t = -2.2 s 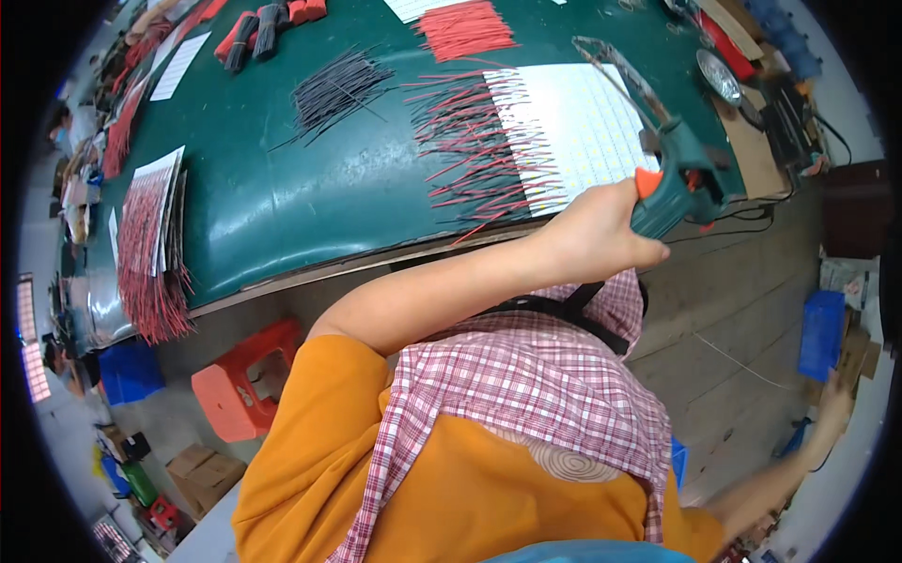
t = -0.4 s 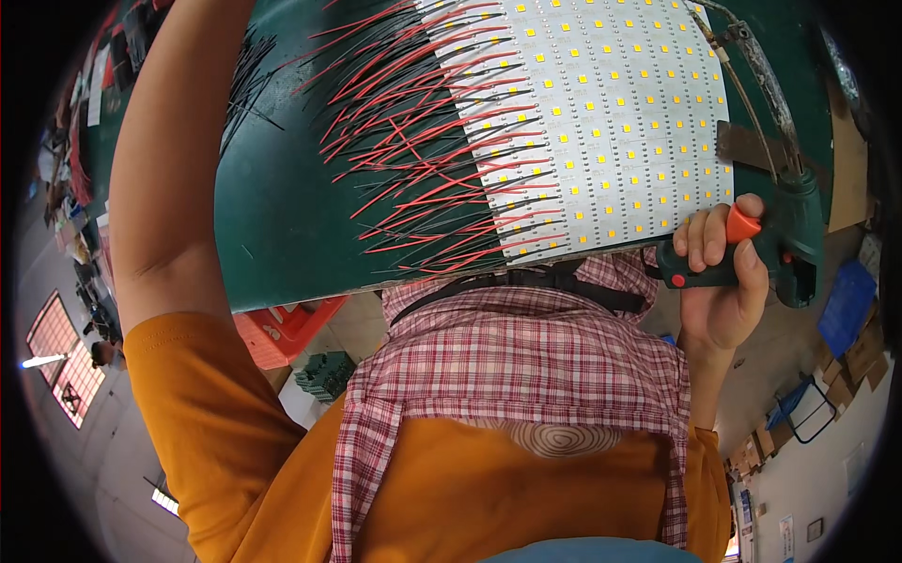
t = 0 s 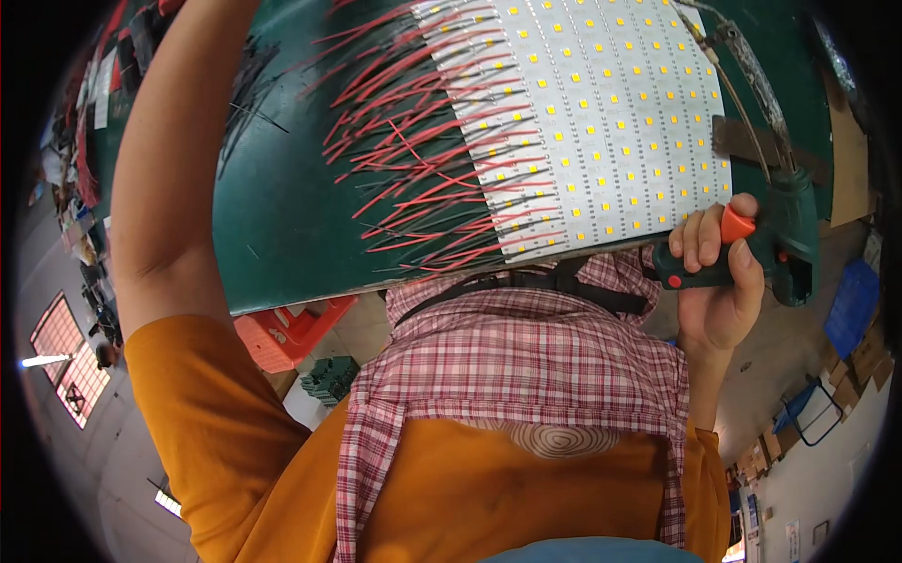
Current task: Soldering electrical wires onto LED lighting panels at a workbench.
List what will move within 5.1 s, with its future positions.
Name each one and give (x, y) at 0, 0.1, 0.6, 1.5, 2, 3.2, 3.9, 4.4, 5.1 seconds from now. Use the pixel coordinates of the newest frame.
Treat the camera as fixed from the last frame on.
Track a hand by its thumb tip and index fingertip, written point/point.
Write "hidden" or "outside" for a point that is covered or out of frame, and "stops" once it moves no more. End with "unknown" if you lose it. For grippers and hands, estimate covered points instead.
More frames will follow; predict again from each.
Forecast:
green soldering gun: (788, 200) (789, 207) (782, 217) (771, 239) (779, 223) (674, 310) (684, 301) (680, 303) (689, 305)
bunch of red wires: hidden hidden hidden outside outside (581, 195) (579, 176) (581, 181) (569, 192)
right hand: (745, 247)/(728, 191) (749, 254)/(729, 196) (739, 258)/(728, 205) (727, 270)/(724, 223) (723, 277)/(727, 219) (636, 334)/(639, 325) (632, 332)/(633, 332) stops

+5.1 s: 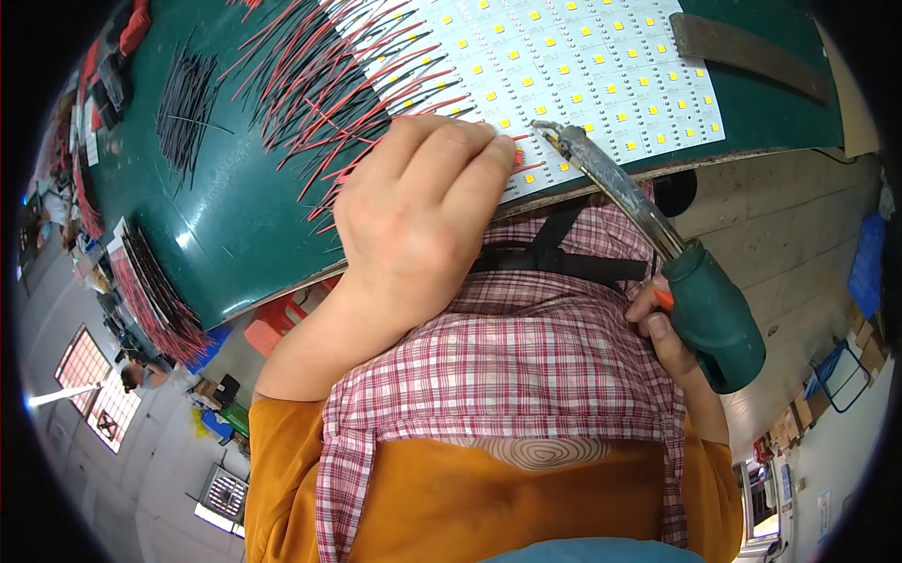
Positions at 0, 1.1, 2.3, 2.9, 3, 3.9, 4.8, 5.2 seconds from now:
green soldering gun: (693, 272) (689, 262) (689, 246) (693, 233) (696, 232) (690, 220) stops
bunch of red wires: (516, 155) (517, 121) (508, 102) (507, 107) (488, 90) (491, 85) (495, 81) (489, 77)
left hand: (488, 164)/(503, 144) (480, 148)/(498, 117) (469, 131)/(488, 99) (455, 121)/(485, 97) (448, 114)/(470, 83) (443, 104)/(469, 78) (452, 123)/(472, 91) (456, 114)/(471, 85)
right hand: (636, 313)/(634, 311) (631, 306)/(627, 305) (628, 293)/(625, 294) (640, 297)/(644, 238) (640, 293)/(645, 236) (637, 284)/(641, 230) (632, 284)/(626, 256) (628, 275)/(623, 271)

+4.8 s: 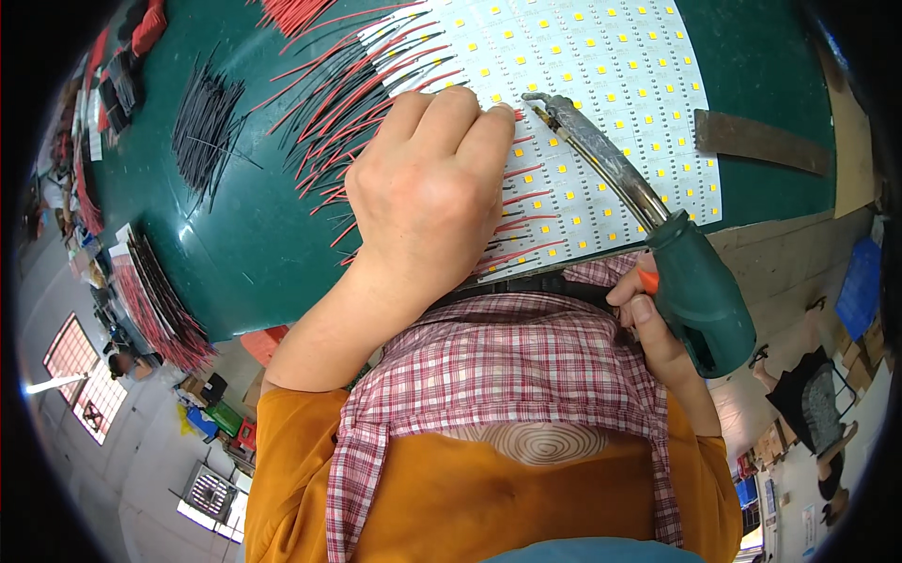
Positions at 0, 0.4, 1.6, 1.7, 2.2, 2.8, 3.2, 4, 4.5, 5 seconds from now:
green soldering gun: (678, 246) (676, 250) (683, 285) (682, 280) (733, 282) hidden (669, 262) (677, 249) (675, 234) (682, 232)
bunch of red wires: (517, 114) (512, 109) (528, 147) (525, 146) (525, 145) (514, 130) (506, 119) (510, 119) (500, 93) (500, 93)
left hand: (475, 149)/(497, 122) (478, 141)/(495, 115) (498, 175)/(509, 151) (499, 168)/(507, 147) (493, 169)/(505, 144) (425, 136)/(442, 122) (471, 142)/(487, 123) (476, 151)/(494, 123) (465, 125)/(484, 98) (467, 128)/(485, 101)
right hand: (626, 300)/(621, 275) (622, 293)/(618, 288) (630, 323)/(626, 322) (632, 320)/(630, 321) (671, 311)/(673, 290) (865, 210)/(855, 189) (621, 305)/(618, 296) (623, 300)/(619, 299) (621, 289)/(619, 281) (623, 288)/(620, 288)

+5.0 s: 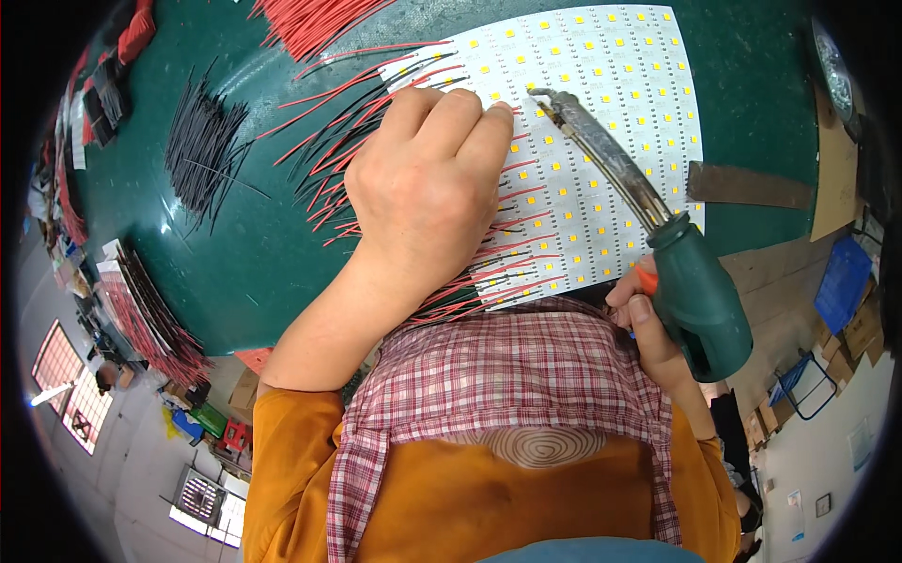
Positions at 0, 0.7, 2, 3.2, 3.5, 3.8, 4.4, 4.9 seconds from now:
green soldering gun: (678, 248) (678, 231) (690, 203) (664, 205) (694, 193) (676, 173) (669, 166) (724, 191)
bunch of red wires: (513, 110) (507, 85) hidden hidden hidden hidden hidden hidden
few red wires: hidden hidden outside (496, 65) (497, 65) (485, 43) (488, 38) hidden
left hand: (477, 143)/(498, 117) (467, 117)/(485, 94) outside (460, 99)/(477, 74) (457, 92)/(481, 72) (450, 72)/(463, 55) (455, 70)/(463, 60) (442, 67)/(441, 50)
right hand: (621, 299)/(618, 299) (615, 285)/(611, 283) (642, 264)/(643, 224) (614, 279)/(617, 239) (636, 262)/(634, 228) (626, 248)/(618, 243) (624, 248)/(620, 220) (667, 253)/(672, 206)

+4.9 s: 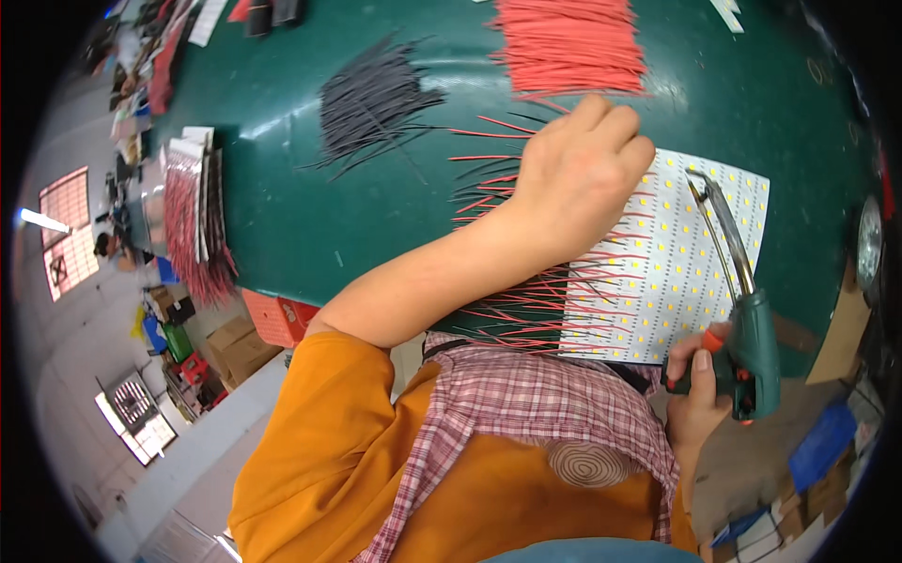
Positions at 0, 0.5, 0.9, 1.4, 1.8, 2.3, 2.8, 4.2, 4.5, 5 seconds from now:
green soldering gun: (753, 318) (745, 310) (735, 308) (726, 303) (725, 309) (719, 306) (721, 320) (665, 394) (662, 398) (671, 398)
bunch of black wires: hidden hidden hidden (389, 32) (379, 22) (387, 21) (280, 64) (619, 290) stops
left hand: (601, 153)/(609, 141) (401, 108)/(371, 101) (397, 77)/(381, 57) (382, 39)/(381, 23) (372, 31)/(370, 22) (375, 28)/(372, 21) (337, 109)/(333, 113) (588, 292)/(607, 280) (588, 287)/(619, 281) (591, 288)/(616, 280)
right hand: (698, 353)/(712, 320) (696, 342)/(711, 314) (687, 339)/(703, 312) (681, 337)/(694, 310) (677, 341)/(691, 316) (674, 337)/(688, 312) (672, 348)/(685, 320) (628, 403)/(633, 394) stops

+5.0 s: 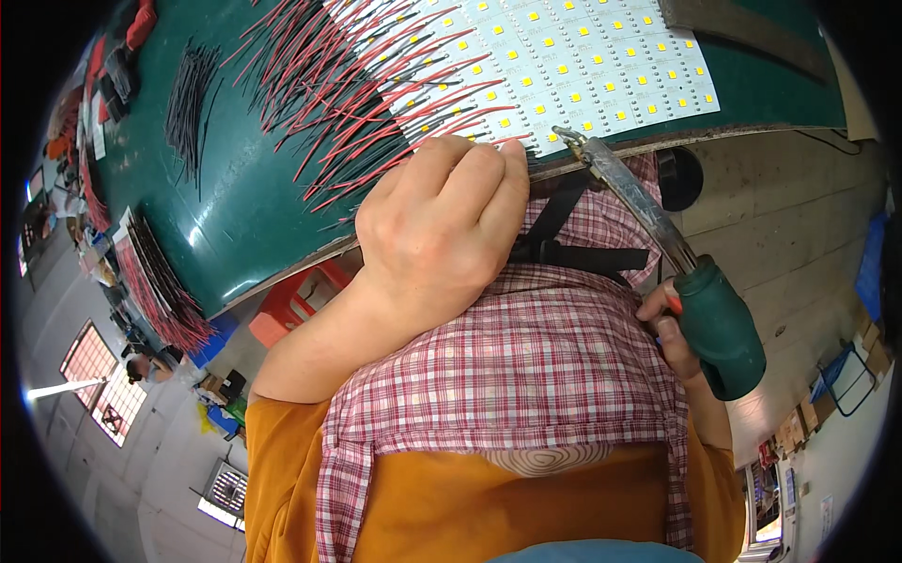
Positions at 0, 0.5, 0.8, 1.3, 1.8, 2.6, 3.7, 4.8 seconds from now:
green soldering gun: (700, 286) (695, 272) (691, 274) (700, 269) (691, 260) (694, 246) (692, 228) (691, 217)
bunch of black wires: (531, 163) (526, 142) (526, 138) (528, 144) (516, 121) (508, 100) (491, 79) (490, 71)
left hand: (491, 173)/(514, 146) (481, 165)/(499, 129) (483, 165)/(504, 130) (489, 170)/(507, 136) (473, 142)/(494, 111) (462, 132)/(484, 97) (447, 105)/(470, 76) (445, 97)/(464, 67)
right hand: (640, 311)/(648, 294) (640, 306)/(647, 280) (633, 307)/(643, 287) (641, 305)/(642, 296) (635, 302)/(635, 286) (635, 294)/(633, 290) (634, 281)/(630, 280) (638, 274)/(633, 253)

